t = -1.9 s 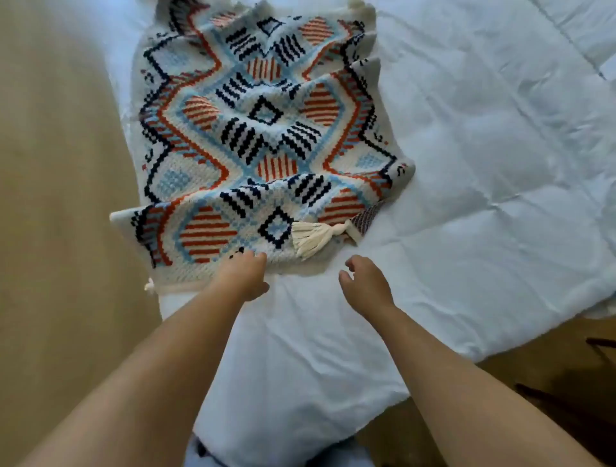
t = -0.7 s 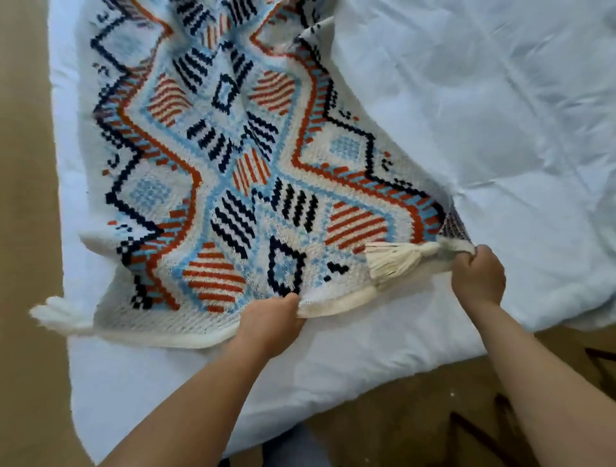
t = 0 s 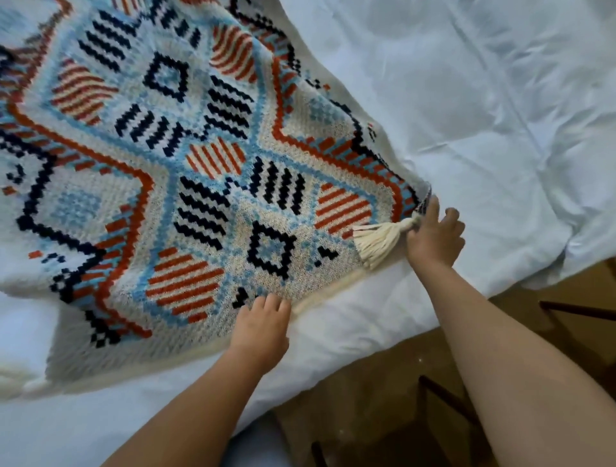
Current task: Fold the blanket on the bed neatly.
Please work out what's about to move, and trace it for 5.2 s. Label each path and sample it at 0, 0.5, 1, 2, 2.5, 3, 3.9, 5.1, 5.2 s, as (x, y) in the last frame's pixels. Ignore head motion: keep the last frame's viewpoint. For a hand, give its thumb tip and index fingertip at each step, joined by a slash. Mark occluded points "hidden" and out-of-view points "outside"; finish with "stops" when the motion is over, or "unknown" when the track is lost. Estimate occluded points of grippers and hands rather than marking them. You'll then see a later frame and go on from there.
patterned knit blanket with tassels: (183, 154) (200, 156) (194, 156) (242, 144) (238, 134) (238, 111) (238, 111) (203, 105) (200, 101)
left hand: (288, 325)/(287, 297) (350, 280)/(350, 251) (336, 292)/(339, 262) (38, 406)/(39, 409) (40, 456)/(40, 443) outside outside outside outside
right hand: (415, 229)/(433, 202) (496, 217)/(497, 209) (389, 229)/(390, 226) (83, 386)/(79, 372) (57, 458)/(64, 436) outside outside outside outside

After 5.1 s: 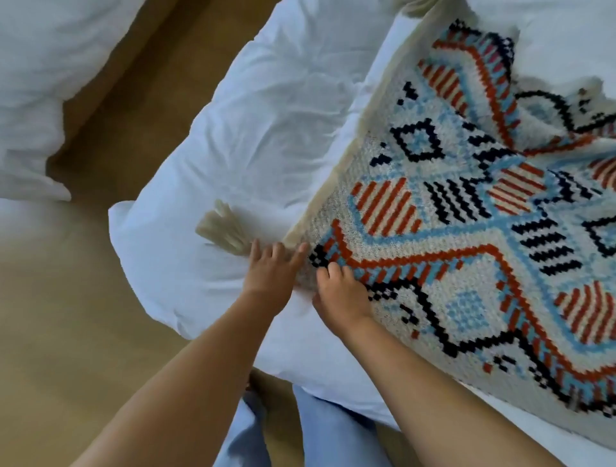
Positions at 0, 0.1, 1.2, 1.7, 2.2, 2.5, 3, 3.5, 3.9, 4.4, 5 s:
patterned knit blanket with tassels: (501, 221) (503, 221) (519, 242) (519, 242) (503, 242) (504, 238) (476, 214) (482, 225) (504, 262) (505, 256) (520, 246)
left hand: (284, 270)/(305, 234) (277, 265)/(295, 237) (309, 191)/(330, 176) (347, 96)/(367, 90) (409, 23)/outside (409, 17)/(419, 18) outside (344, 8)/outside (347, 89)/(338, 84) (316, 99)/(310, 107) (285, 207)/(277, 214)
right hand: (321, 285)/(320, 269) (323, 280)/(318, 266) (342, 208)/(341, 212) (368, 118)/(381, 128) (378, 73)/(395, 78) (388, 68)/(390, 73) (339, 38)/(340, 34) (333, 46)/(343, 48) (331, 110)/(344, 117) (302, 112)/(311, 118) (276, 222)/(282, 219)

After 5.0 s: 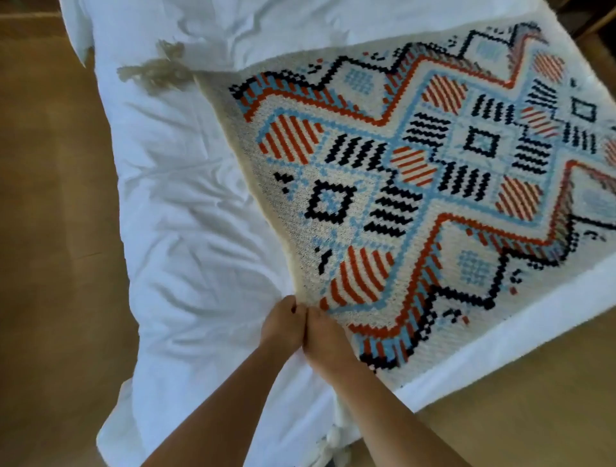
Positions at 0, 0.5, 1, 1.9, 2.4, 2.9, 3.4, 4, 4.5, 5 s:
patterned knit blanket with tassels: (433, 173) (405, 168) (405, 168) (405, 168) (421, 194) (406, 192) (356, 196) (355, 154) (365, 166) (373, 174)
left hand: (299, 302)/(302, 316) (399, 344)/(375, 323) (544, 243)/(524, 229) outside outside outside (597, 207)/(599, 203) (460, 353)/(451, 340) (433, 328)/(426, 325) (364, 412)/(369, 411)
right hand: (302, 321)/(303, 313) (434, 361)/(447, 379) (585, 257)/(590, 264) outside outside outside (590, 133)/(608, 140) (454, 214)/(456, 221) (377, 234)/(383, 241) (326, 281)/(332, 286)

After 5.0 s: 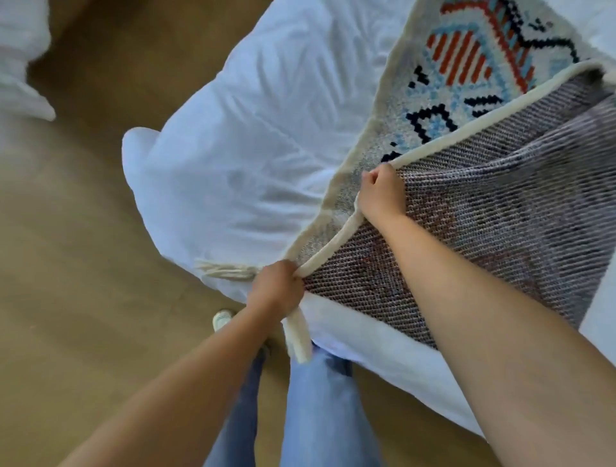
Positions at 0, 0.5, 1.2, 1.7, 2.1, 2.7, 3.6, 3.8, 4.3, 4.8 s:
patterned knit blanket with tassels: (472, 183) (471, 203) (471, 208) (474, 204) (472, 211) (441, 219) (481, 176) (476, 150) (477, 138) (471, 171)
left hand: (294, 274)/(297, 279) (274, 272)/(267, 275) (324, 145)/(319, 150) (348, 118)/(347, 122) (442, 69)/(437, 75) (546, 72)/(561, 88) outside outside outside outside/(436, 24)
right hand: (368, 169)/(367, 179) (346, 167)/(344, 175) (345, 168)/(342, 174) (353, 155)/(353, 162) (427, 114)/(425, 115) (520, 78)/(527, 91) (452, 12)/(459, 19) outside/(426, 1) outside (393, 34)/(411, 43)

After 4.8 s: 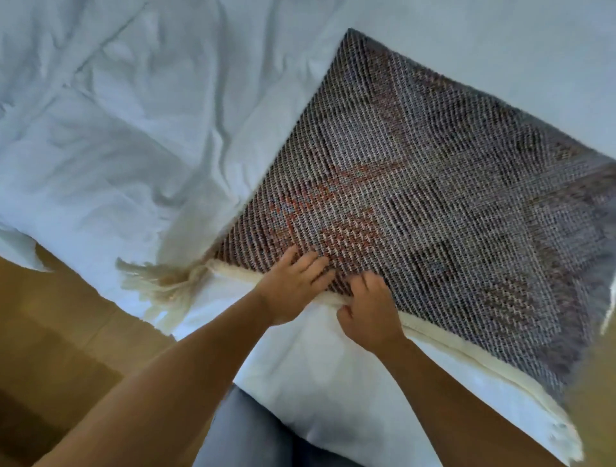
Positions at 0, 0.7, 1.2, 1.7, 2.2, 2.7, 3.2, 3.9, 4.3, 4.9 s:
patterned knit blanket with tassels: (428, 207) (428, 207) (428, 207) (465, 208) (422, 185) (380, 190) (375, 180) (364, 176) (370, 173) (370, 173)
left hand: (309, 289)/(332, 263) (391, 302)/(379, 284) (542, 283)/(524, 274) (586, 317)/(575, 283) (561, 247)/(551, 236) (326, 125)/(312, 129) (291, 196)/(280, 184) (212, 251)/(213, 237) (301, 249)/(304, 210) (330, 214)/(332, 179)
right hand: (348, 313)/(351, 291) (399, 320)/(406, 321) (558, 319)/(556, 314) (580, 339)/(572, 350) (530, 285)/(527, 288) (278, 187)/(286, 191) (249, 238)/(270, 240) (220, 289)/(224, 286) (299, 243)/(314, 216) (337, 230)/(354, 209)

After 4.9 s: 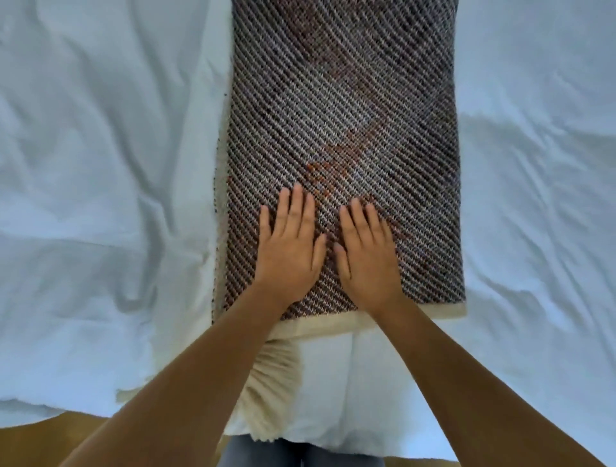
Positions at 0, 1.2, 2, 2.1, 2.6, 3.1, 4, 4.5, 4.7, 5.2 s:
patterned knit blanket with tassels: (342, 149) (342, 149) (342, 149) (342, 149) (337, 157) (337, 156) (347, 233) stops
left hand: (321, 229)/(305, 188) (336, 66)/(324, 28) (332, 34)/(321, 2) (322, 32)/(307, 4) (309, 33)/(271, 34) (296, 9)/outside (232, 317)/(239, 298) (317, 269)/(304, 224) (319, 252)/(294, 212) (299, 246)/(253, 209)
right hand: (337, 240)/(345, 206) (345, 67)/(350, 34) (333, 39)/(334, 9) (350, 37)/(358, 8) (368, 42)/(387, 24) (392, 12)/outside (448, 309)/(458, 297) (357, 271)/(361, 238) (318, 262)/(326, 218) (390, 251)/(408, 215)

